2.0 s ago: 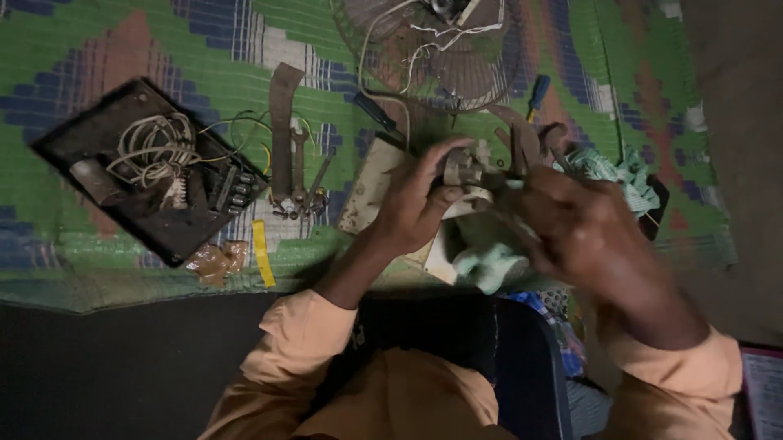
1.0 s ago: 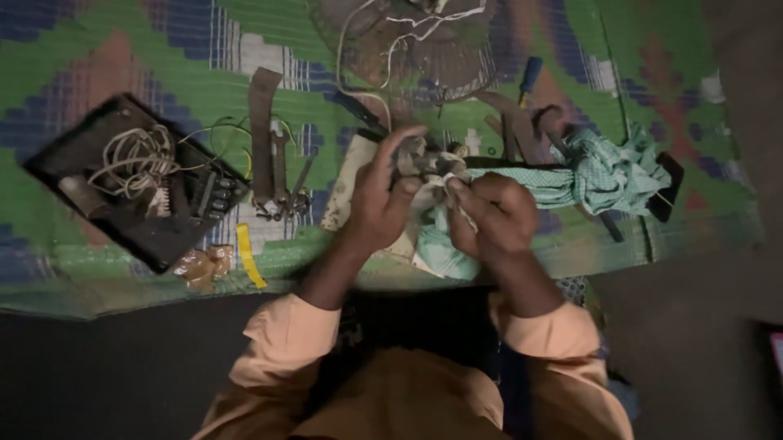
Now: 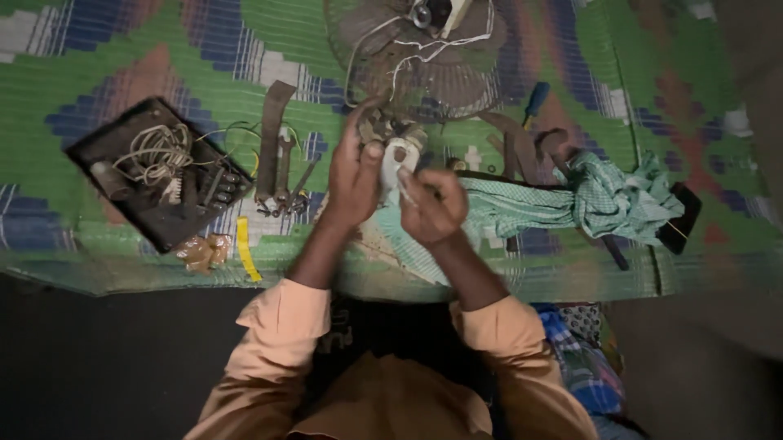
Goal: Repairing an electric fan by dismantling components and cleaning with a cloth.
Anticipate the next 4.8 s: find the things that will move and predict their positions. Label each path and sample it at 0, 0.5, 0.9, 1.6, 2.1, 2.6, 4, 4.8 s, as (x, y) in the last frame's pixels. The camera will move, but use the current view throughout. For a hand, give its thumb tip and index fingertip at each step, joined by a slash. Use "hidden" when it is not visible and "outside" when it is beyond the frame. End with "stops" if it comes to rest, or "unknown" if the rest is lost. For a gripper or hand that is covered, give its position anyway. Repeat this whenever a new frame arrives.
white fan stand with square base: (391, 181) (390, 208) (370, 227) (358, 231) (351, 230) (345, 228) (354, 232) (364, 230)
green checked cloth: (538, 205) (556, 207) (555, 203) (528, 213) (527, 216) (527, 216) (525, 209) (506, 202)
left hand: (375, 145)/(373, 99) (355, 192)/(378, 150) (321, 295)/(371, 225) (320, 283)/(369, 223) (331, 291)/(364, 211) (340, 278)/(342, 192) (341, 282)/(356, 200) (390, 250)/(370, 203)
right hand: (406, 178)/(405, 170) (447, 192)/(449, 175) (466, 248)/(459, 224) (397, 266)/(398, 262) (371, 265)/(366, 256) (354, 248)/(357, 243) (390, 293)/(387, 278) (383, 263)/(376, 256)

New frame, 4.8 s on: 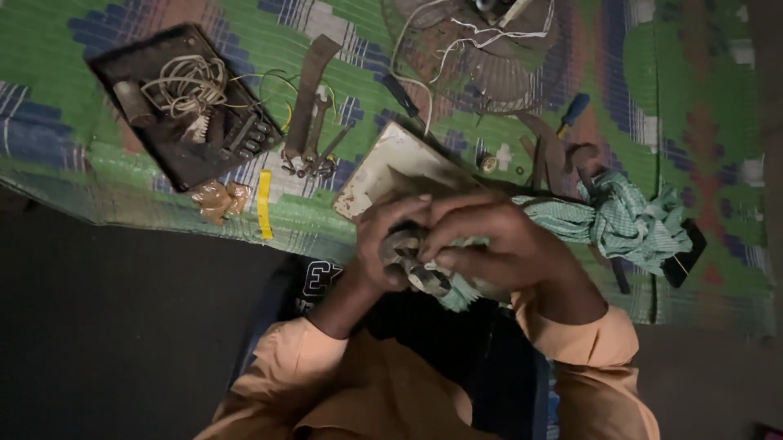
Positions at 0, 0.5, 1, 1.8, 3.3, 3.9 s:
white fan stand with square base: (411, 222) (414, 220) (410, 218) (407, 220) (437, 147) (433, 126)
green checked cloth: (580, 221) (589, 204) (585, 203) (587, 217) (585, 217) (592, 216)
left hand: (435, 247)/(421, 196) (428, 258)/(419, 193) (397, 285)/(414, 194) (394, 278)/(410, 191) (471, 21)/(471, 29) (469, 2)/(466, 14)
right hand: (435, 260)/(428, 251) (442, 257)/(431, 243) (445, 272)/(430, 264) (441, 269)/(435, 253) (489, 71)/(494, 42) (501, 45)/(514, 27)

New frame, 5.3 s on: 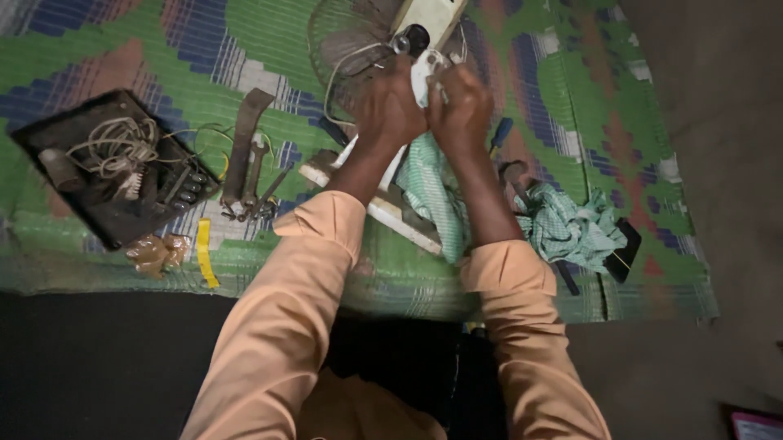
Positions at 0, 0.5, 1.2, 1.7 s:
green checked cloth: (529, 220) (454, 195) (447, 188) (450, 189)
right hand: (434, 79)/(438, 66) (424, 66)/(424, 67) (427, 61)/(421, 55) (432, 65)/(426, 59)

